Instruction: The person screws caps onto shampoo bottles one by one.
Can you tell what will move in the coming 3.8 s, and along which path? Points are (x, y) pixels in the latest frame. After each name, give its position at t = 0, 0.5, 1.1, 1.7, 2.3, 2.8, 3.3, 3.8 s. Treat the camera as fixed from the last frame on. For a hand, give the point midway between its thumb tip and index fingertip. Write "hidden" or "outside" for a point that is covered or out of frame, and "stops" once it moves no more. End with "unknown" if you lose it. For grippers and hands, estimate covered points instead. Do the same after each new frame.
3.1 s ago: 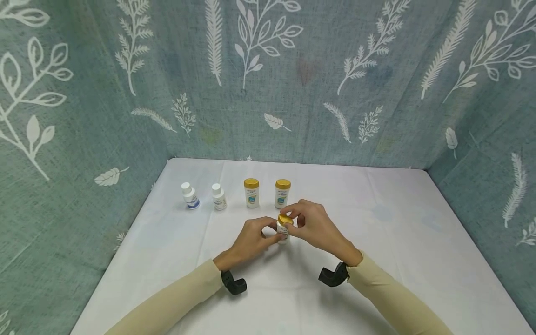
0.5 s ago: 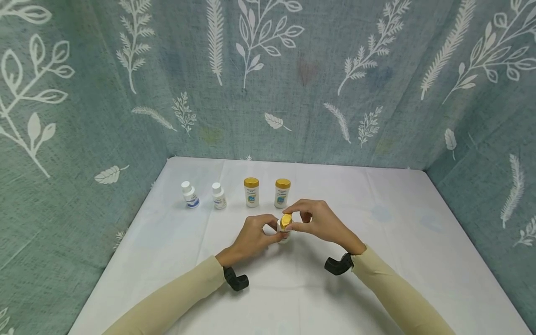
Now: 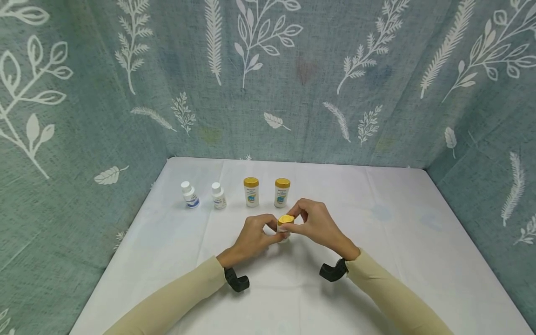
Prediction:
white bottle with green label: (283, 233) (283, 233) (283, 232) (283, 231) (295, 215) (317, 202) (323, 194) (322, 194)
yellow screw cap: (286, 220) (285, 219) (285, 219) (284, 219) (296, 204) (319, 192) (325, 184) (324, 182)
left hand: (274, 231) (274, 231) (274, 231) (273, 231) (285, 215) (306, 200) (312, 193) (312, 191)
right hand: (275, 223) (275, 222) (275, 222) (277, 226) (290, 215) (311, 199) (316, 192) (316, 190)

